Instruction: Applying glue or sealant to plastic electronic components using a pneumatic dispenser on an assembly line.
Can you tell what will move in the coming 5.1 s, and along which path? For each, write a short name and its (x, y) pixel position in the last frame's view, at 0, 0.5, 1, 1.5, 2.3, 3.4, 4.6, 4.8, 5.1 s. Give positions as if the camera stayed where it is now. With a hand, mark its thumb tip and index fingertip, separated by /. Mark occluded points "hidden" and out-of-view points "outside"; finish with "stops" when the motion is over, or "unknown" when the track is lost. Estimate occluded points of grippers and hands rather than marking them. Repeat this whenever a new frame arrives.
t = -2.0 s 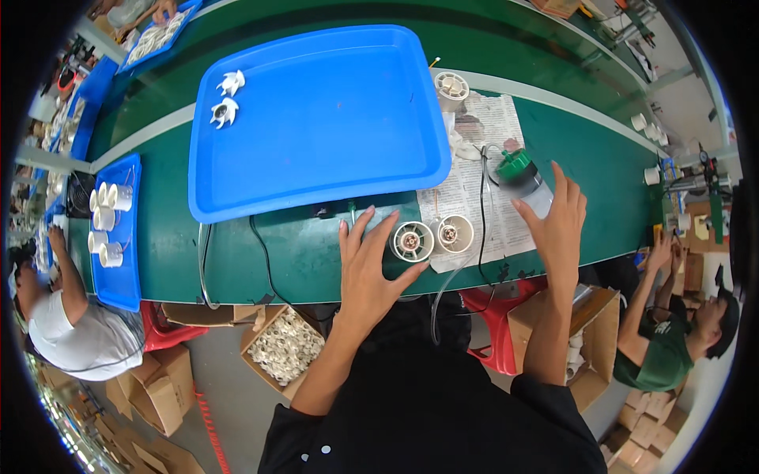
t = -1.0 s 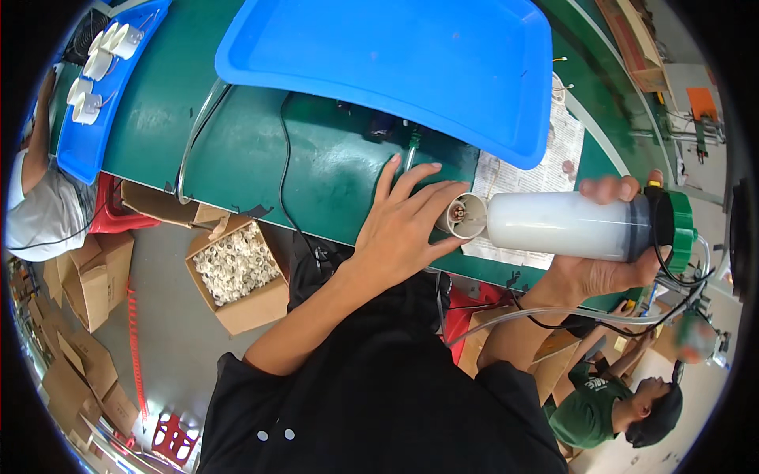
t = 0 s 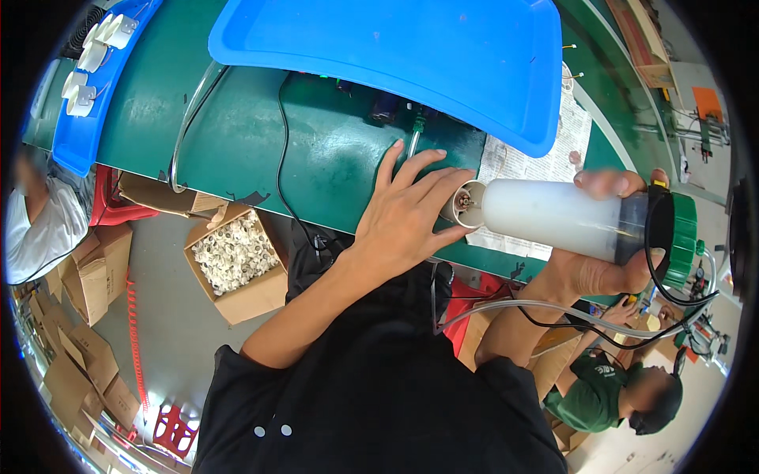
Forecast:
glue dispenser syringe with green cap: (585, 222) (610, 246) (604, 244) (601, 245) (626, 261) hidden (607, 231) stops
white cylindrical fan housing: (468, 204) (467, 204) (464, 203) (463, 204) (464, 201) (415, 172) (430, 185) (429, 184) (424, 192)
white plastic fan impeller: outside outside outside outside outside outside (433, 184) (430, 182) (424, 190)
right hand: (658, 283)/(654, 163) (669, 319)/(678, 219) (661, 306)/(667, 217) (659, 306)/(666, 216) (648, 237)/(647, 220) outside (466, 191)/(475, 184) (472, 187)/(487, 213) (513, 192)/(518, 219)

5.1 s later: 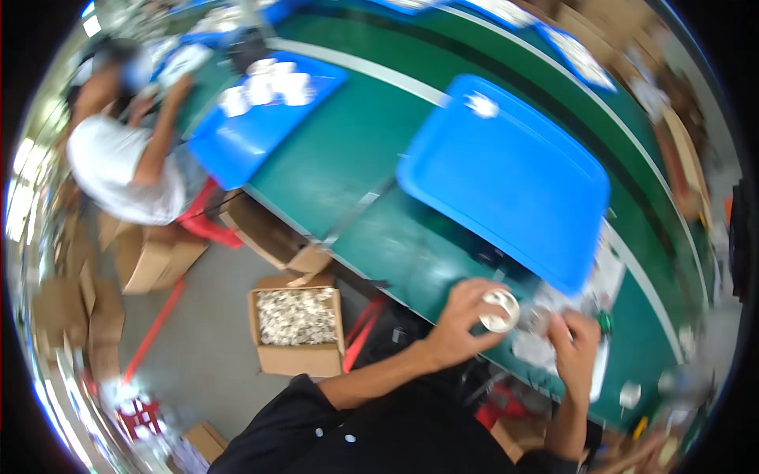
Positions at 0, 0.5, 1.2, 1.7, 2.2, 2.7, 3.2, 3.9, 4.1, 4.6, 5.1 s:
white cylindrical fan housing: (498, 310) (238, 130) (243, 117) stops
white cylindrical fan housing: (537, 321) (537, 321) (537, 321) (537, 321) (524, 323) (520, 325) (517, 322) (232, 149) (224, 136) stops
white plastic fan impeller: (498, 309) (238, 127) hidden hidden hidden hidden hidden hidden hidden hidden hidden
white plastic fan impeller: (482, 105) (482, 105) (472, 102) (532, 234) (537, 326) (527, 324) (519, 322) (231, 146) hidden hidden hidden
left hand: (499, 325)/(501, 305) (254, 132)/(230, 120) (487, 318)/(496, 298) (516, 348)/(530, 306) (509, 338)/(521, 307) (506, 341)/(520, 309) (502, 340)/(520, 315) (246, 147)/(226, 136) (231, 135)/(203, 119) (408, 108)/(398, 93) (415, 114)/(414, 112)
right hand: (551, 318)/(551, 336) (561, 313)/(558, 331) (474, 106)/(480, 118) (545, 259)/(549, 254) (549, 328)/(547, 330) (534, 336)/(538, 332) (554, 336)/(546, 350) (515, 333)/(524, 322) (509, 330)/(519, 320) (508, 320)/(522, 319) (509, 314)/(522, 313)

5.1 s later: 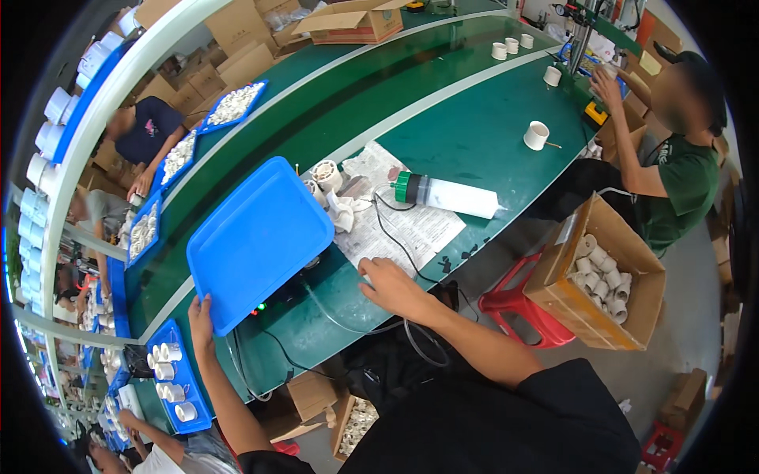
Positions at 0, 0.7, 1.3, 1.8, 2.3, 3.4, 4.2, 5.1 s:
blue plastic tray: (259, 241) (195, 262) (292, 413) (315, 416) (342, 401) (371, 415) (320, 427) (291, 452)
left hand: (206, 294)/(208, 290) (163, 349)/(168, 346) outside/(305, 466) outside (340, 464)/(339, 452) (415, 417)/(418, 409) (443, 410)/(440, 405) (420, 471)/(419, 465)
right hand: (363, 285)/(366, 273) (365, 293)/(363, 277) (369, 292)/(363, 273) (375, 289)/(371, 276) (378, 374)/(378, 362) (368, 406)/(369, 395) (339, 410)/(328, 400) (320, 417)/(312, 408)

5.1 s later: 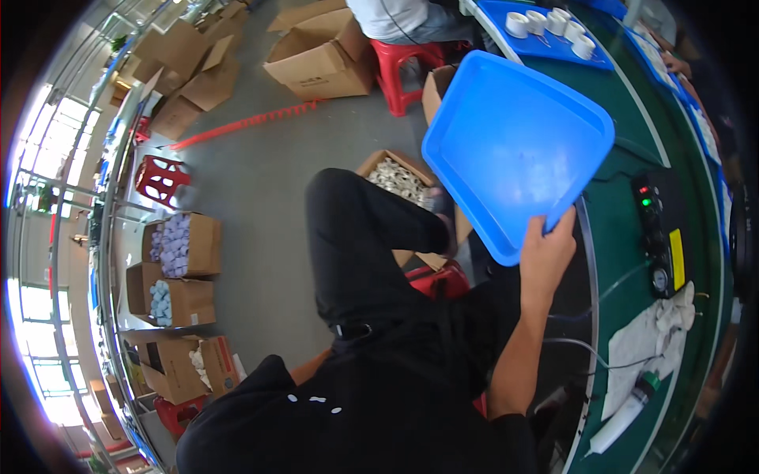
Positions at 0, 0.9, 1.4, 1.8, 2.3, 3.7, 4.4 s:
blue plastic tray: (517, 152) (428, 148) (410, 156) (391, 171) (436, 231) (431, 209) (431, 209)
red plastic stool: (439, 290) (440, 274) stops
left hand: (344, 236)/(350, 238) (303, 223)/(308, 221) (388, 208)/(388, 208) (408, 210)/(407, 209) (402, 192)/(401, 195) (396, 188)/(395, 191) (397, 181)/(398, 183)
right hand: (547, 215)/(556, 210) (442, 172)/(453, 159) (444, 158)/(444, 152) (420, 161)/(418, 156) (469, 211)/(465, 206) (406, 172)/(415, 170) (398, 176)/(412, 174)

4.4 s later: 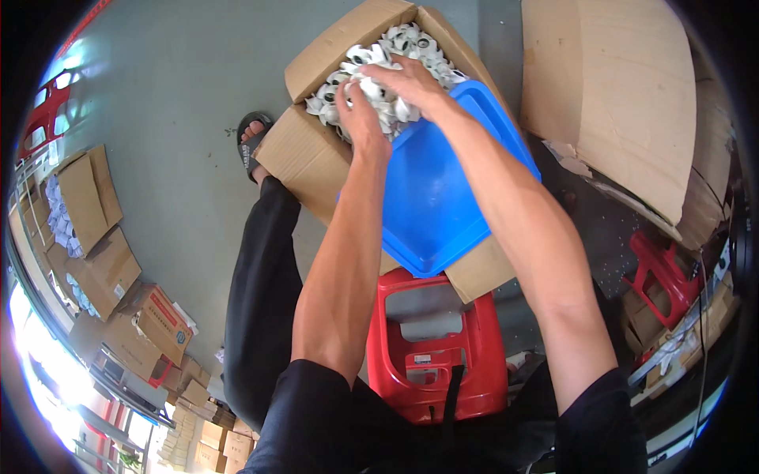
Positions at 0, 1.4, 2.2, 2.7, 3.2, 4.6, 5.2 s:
blue plastic tray: (439, 184) (442, 177) (376, 99) stops
handful of white fan impellers: (385, 101) (447, 181) (395, 106) (402, 105) (402, 105) hidden hidden
handful of white fan impellers: hidden hidden hidden hidden (443, 177) (403, 90) hidden
left hand: (361, 80)/(359, 76) (370, 150)/(354, 136) (304, 68)/(303, 57) (437, 200)/(434, 182) (429, 169)/(412, 160) (375, 134)/(374, 129) (411, 168)/(391, 160)
right hand: (368, 71)/(397, 58) (504, 195)/(527, 185) (465, 125)/(462, 128) (458, 144)/(472, 118) (450, 149)/(463, 138) (474, 130)/(472, 124) (441, 148)/(452, 124)

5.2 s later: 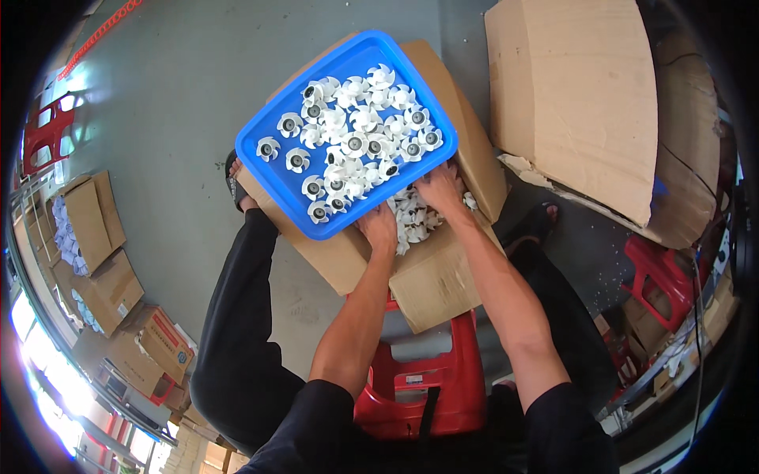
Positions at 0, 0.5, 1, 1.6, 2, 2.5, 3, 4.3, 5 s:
handful of white fan impellers: (410, 213) (412, 218) (411, 223) (409, 200) (336, 134) hidden hidden hidden hidden
handful of white fan impellers: hidden hidden hidden hidden hidden (403, 221) (403, 220) (429, 219) (345, 156)
left hand: (383, 195)/(365, 188) (392, 214)/(380, 203) (390, 205)/(390, 204) (375, 191)/(375, 187) (305, 208)/(305, 198) (365, 194)/(352, 189) (381, 221)/(363, 211) (410, 217)/(407, 212) (318, 155)/(307, 132)
right hand: (410, 173)/(420, 148) (416, 184)/(421, 191) (422, 203)/(416, 205) (439, 180)/(417, 177) (433, 147)/(428, 146) (403, 182)/(417, 152) (423, 213)/(415, 192) (441, 213)/(434, 216) (395, 141)/(397, 128)

